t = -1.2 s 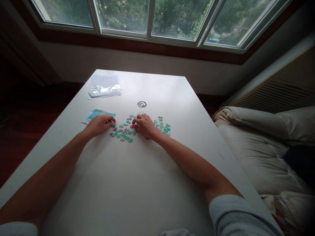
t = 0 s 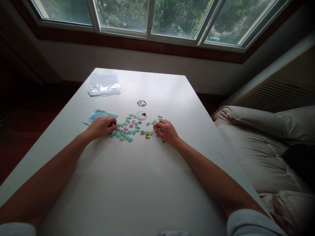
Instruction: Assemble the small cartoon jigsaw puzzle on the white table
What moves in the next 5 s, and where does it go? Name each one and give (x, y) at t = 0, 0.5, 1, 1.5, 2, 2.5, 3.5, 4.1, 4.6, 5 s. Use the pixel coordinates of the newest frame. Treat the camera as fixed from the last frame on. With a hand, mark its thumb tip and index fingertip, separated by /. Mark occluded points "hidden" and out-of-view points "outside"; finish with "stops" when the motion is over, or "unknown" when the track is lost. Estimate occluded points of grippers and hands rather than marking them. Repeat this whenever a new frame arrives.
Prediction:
teal puzzle piece: hidden hidden hidden hidden (119, 125) (120, 125) (139, 145) stops
green puzzle piece: (164, 141) (164, 141) (164, 141) (164, 141) (164, 141) (164, 141) (156, 138) (155, 137) (151, 137) (150, 136)
left hand: (116, 127)/(115, 127) (117, 124)/(118, 126) (118, 127)/(120, 126) (119, 127)/(121, 126) (119, 127)/(119, 125) (119, 126)/(120, 125) (136, 141)/(138, 142) (142, 148)/(147, 138) stops
right hand: (155, 128)/(154, 130) (161, 124)/(160, 126) (161, 125)/(160, 127) (160, 125)/(159, 127) (161, 125)/(159, 127) (162, 124)/(160, 125) (160, 137)/(156, 137) (157, 138)/(154, 136) (154, 138)/(150, 136) (154, 137)/(152, 135)

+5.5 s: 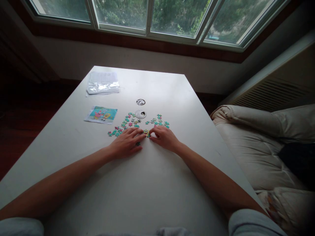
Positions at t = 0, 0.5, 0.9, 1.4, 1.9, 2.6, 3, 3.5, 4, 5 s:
left hand: (141, 147)/(147, 137) (141, 146)/(144, 139) (140, 144)/(143, 139) (139, 139)/(143, 137) (139, 141)/(145, 137) (142, 146)/(147, 136) stops
right hand: (150, 138)/(150, 135) (150, 138)/(151, 135) (145, 139)/(146, 136) (145, 138)/(146, 135) (147, 136)/(148, 134) (166, 120)/(165, 123) (167, 120)/(166, 122) (153, 132)/(150, 132) (163, 122)/(161, 122) (162, 116)/(159, 115)

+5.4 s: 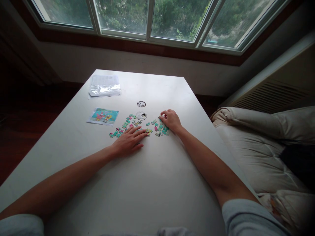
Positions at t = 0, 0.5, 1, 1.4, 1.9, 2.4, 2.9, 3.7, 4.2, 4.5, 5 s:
small multicolored puzzle piece: (160, 117) (161, 117) (162, 100) (163, 91) (163, 91) (161, 93) (168, 108) (158, 124) (153, 132) stops
right hand: (161, 117)/(161, 116) (161, 117)/(162, 117) (161, 115)/(162, 115) (167, 105)/(166, 105) (162, 99)/(164, 95) (159, 97)/(160, 94) (169, 109)/(168, 107) (158, 125)/(157, 123) (153, 131)/(156, 130) (152, 133)/(151, 129) (153, 132)/(153, 130)

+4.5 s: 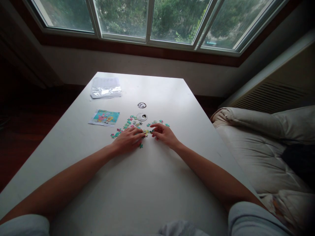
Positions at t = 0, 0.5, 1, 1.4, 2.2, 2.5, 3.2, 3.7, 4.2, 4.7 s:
left hand: (141, 140)/(147, 136) (141, 140)/(147, 136) (141, 141)/(147, 137) (141, 142)/(147, 137) (142, 142)/(147, 137) (142, 141)/(147, 136) (142, 141)/(147, 136) (144, 147)/(147, 135) (139, 142)/(142, 128) (137, 138)/(137, 123)
right hand: (152, 133)/(151, 129) (153, 132)/(153, 130) (152, 132)/(150, 132) (150, 133)/(149, 132) (150, 135)/(149, 133) (149, 135)/(149, 133) (150, 134)/(149, 133) (149, 135)/(147, 133) (148, 137)/(146, 134) (156, 128)/(155, 123)

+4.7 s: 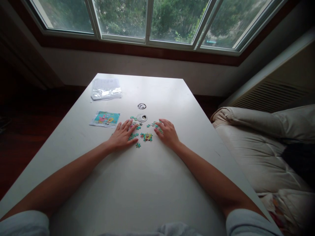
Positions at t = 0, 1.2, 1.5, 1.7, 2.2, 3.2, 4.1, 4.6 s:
large bunch of loose puzzle pieces: (132, 129) (134, 127) (135, 125) (136, 125) (130, 122) stops
left hand: (137, 139)/(138, 125) (140, 134)/(141, 120) (138, 138)/(139, 124) (136, 132)/(137, 121) (147, 137)/(151, 132) (144, 138)/(148, 135) (142, 134)/(144, 133) (143, 137)/(147, 135)
right hand: (156, 130)/(155, 124) (160, 118)/(158, 114) (167, 119)/(164, 115) (169, 118)/(165, 115) (167, 121)/(164, 120) (157, 129)/(155, 129) (156, 134)/(154, 132) (156, 134)/(155, 132)

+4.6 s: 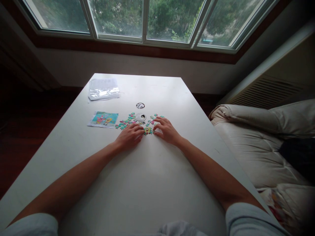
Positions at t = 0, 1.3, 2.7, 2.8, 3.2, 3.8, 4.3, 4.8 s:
left hand: (141, 136)/(146, 134) (143, 137)/(149, 133) (144, 138)/(150, 135) (145, 139)/(151, 135) (132, 125)/(136, 124) (125, 123)/(127, 123) (127, 127)/(127, 128) (133, 135)/(134, 135)
right hand: (155, 133)/(154, 131) (152, 136)/(149, 133) (151, 136)/(149, 136) (151, 136)/(149, 136) (154, 131)/(153, 133) stops

